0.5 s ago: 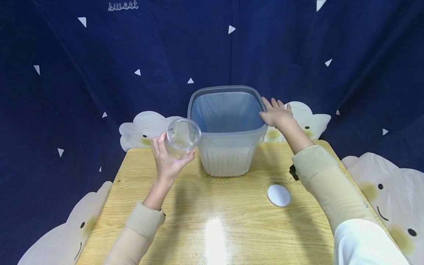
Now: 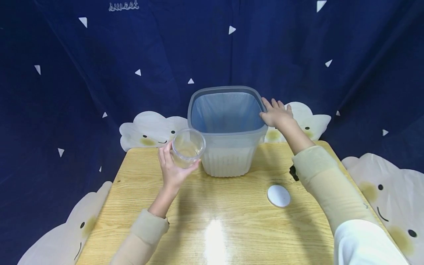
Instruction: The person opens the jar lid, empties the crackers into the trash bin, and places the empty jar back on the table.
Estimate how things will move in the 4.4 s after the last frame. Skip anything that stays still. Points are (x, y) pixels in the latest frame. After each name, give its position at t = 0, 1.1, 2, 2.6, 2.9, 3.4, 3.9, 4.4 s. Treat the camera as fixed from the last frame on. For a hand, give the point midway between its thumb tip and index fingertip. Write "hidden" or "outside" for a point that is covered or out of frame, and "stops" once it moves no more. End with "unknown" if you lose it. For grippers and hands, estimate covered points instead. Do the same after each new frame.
clear plastic jar: (187, 149) (199, 167) (207, 181) (210, 188) (211, 192) (214, 194) (216, 196) (216, 197)
left hand: (189, 151) (201, 169) (209, 182) (212, 189) (213, 192) (216, 194) (218, 196) (219, 196)

